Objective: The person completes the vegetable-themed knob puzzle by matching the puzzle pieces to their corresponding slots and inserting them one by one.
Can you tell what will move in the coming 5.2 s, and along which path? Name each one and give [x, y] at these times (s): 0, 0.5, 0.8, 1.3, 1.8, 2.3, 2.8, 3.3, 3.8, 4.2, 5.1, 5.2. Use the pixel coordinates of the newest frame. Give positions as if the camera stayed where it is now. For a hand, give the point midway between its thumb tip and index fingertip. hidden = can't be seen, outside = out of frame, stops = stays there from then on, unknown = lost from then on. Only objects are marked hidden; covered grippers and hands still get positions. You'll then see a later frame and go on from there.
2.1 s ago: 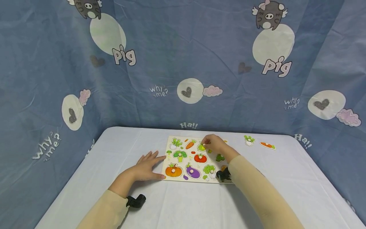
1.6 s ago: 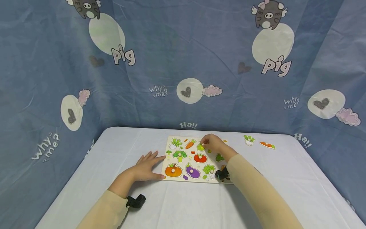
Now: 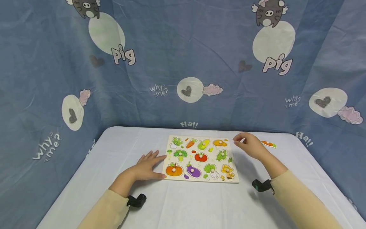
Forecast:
orange carrot puzzle piece: [269, 144] [269, 144] [269, 144] [269, 144] [268, 143] [267, 142] [266, 142] [262, 140] [247, 137] [226, 138] [191, 143] [190, 143]
right hand: [228, 141] [246, 142] [257, 140] [262, 139] [262, 142] [261, 143] [260, 141] [256, 139] [239, 136] [219, 138] [186, 141] [185, 142]

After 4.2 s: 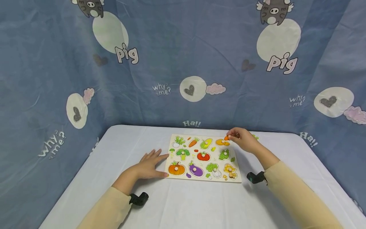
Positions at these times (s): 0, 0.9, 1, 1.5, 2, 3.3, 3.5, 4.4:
orange carrot puzzle piece: [229, 137] [194, 142] stops
right hand: [222, 137] [189, 140] [187, 141] [185, 143] [185, 143] [192, 139] [197, 137] [236, 133]

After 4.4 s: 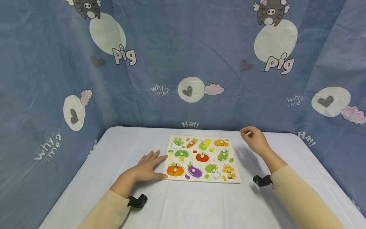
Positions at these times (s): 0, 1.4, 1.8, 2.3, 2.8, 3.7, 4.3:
white radish puzzle piece with green leaves: hidden [251, 139] [250, 139] [248, 141] [243, 141] [224, 141] [203, 141]
right hand: [235, 133] [244, 139] [244, 140] [242, 140] [237, 140] [219, 140] [197, 140]

